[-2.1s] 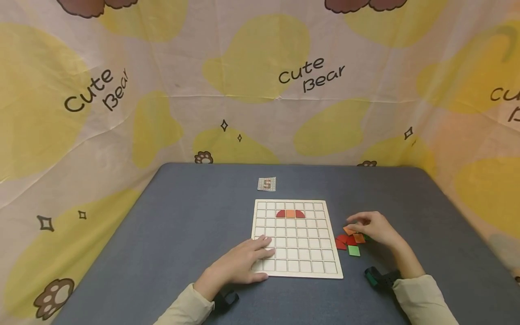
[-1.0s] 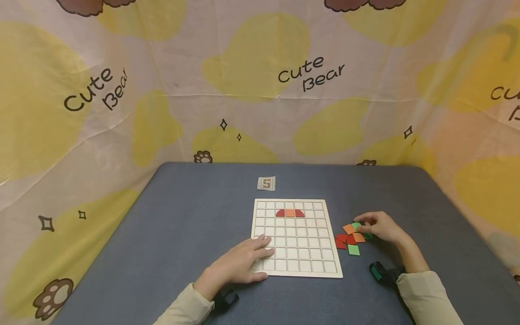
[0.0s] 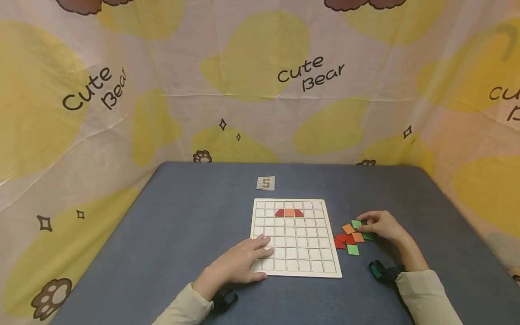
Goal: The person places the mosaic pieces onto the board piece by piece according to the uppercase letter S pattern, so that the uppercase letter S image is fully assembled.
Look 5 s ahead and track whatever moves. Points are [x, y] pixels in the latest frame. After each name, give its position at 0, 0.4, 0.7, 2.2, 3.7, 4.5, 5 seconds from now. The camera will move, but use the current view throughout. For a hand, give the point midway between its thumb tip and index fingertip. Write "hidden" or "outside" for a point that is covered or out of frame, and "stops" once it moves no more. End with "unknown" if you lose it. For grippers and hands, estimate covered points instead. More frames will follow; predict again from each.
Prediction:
light green square tile: [356, 224] [356, 223] [356, 223] [338, 220] [311, 220] [299, 219] [289, 220]
right hand: [355, 227] [355, 226] [355, 226] [336, 223] [309, 223] [296, 221] [287, 223]

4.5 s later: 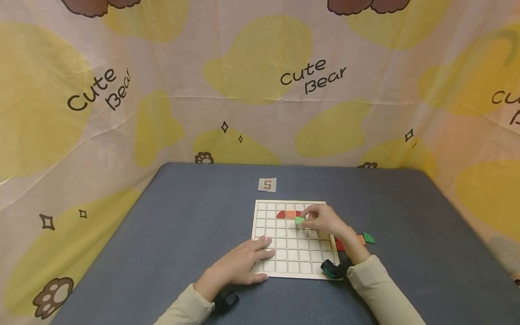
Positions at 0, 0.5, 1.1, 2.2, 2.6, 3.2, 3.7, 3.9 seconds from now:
light green square tile: [300, 220] [290, 222] [283, 224] stops
right hand: [297, 223] [288, 224] [282, 226] [280, 225] [281, 225] [289, 228] [301, 231] [307, 233]

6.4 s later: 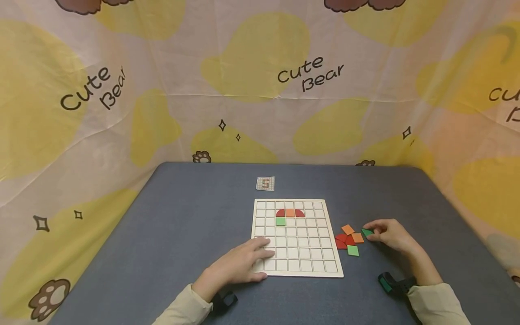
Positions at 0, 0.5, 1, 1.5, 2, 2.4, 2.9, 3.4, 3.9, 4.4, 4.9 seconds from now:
dark green quarter-circle tile: [367, 234] [368, 231] [366, 232] [367, 231] [368, 229] [366, 228] [354, 227] [342, 227] [334, 228] [322, 227] [313, 228]
right hand: [363, 236] [370, 238] [367, 236] [365, 234] [367, 234] [365, 234] [353, 231] [342, 232] [333, 233] [321, 231] [312, 231]

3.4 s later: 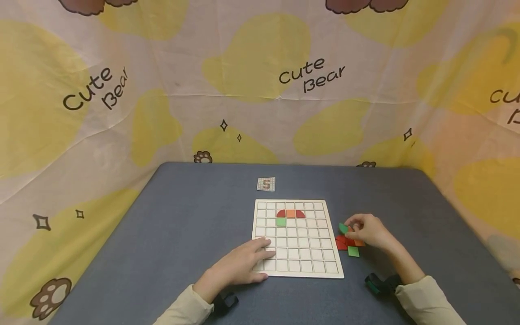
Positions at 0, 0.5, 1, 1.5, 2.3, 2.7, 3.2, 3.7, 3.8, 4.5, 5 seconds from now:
dark green quarter-circle tile: [343, 228] [334, 229] [323, 228] [314, 229] [297, 229] [289, 229] [283, 230] stops
right hand: [342, 233] [333, 234] [321, 232] [313, 232] [297, 231] [288, 230] [283, 232] [281, 234] [281, 234] [282, 233] [290, 235]

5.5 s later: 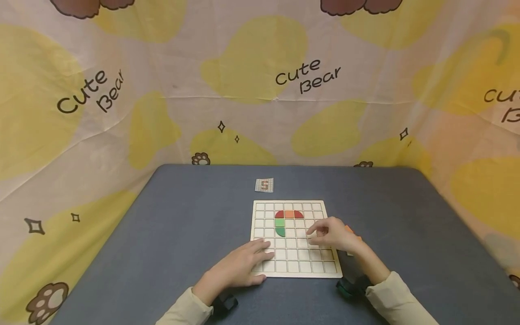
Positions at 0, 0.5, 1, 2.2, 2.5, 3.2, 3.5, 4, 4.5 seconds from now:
right hand: [306, 239] [320, 237] [328, 235] [343, 230] [345, 231] [346, 232] [347, 232] [347, 232] [341, 229]

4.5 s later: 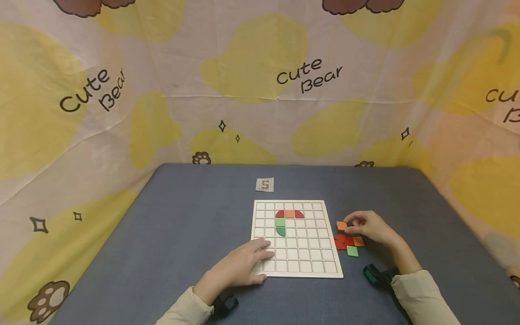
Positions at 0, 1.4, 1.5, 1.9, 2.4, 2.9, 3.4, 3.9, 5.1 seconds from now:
orange square tile: [342, 226] [324, 226] [322, 226] [318, 226] [308, 227] [301, 229] [294, 232] stops
right hand: [341, 228] [324, 229] [323, 229] [317, 229] [307, 230] [300, 232] [293, 235] stops

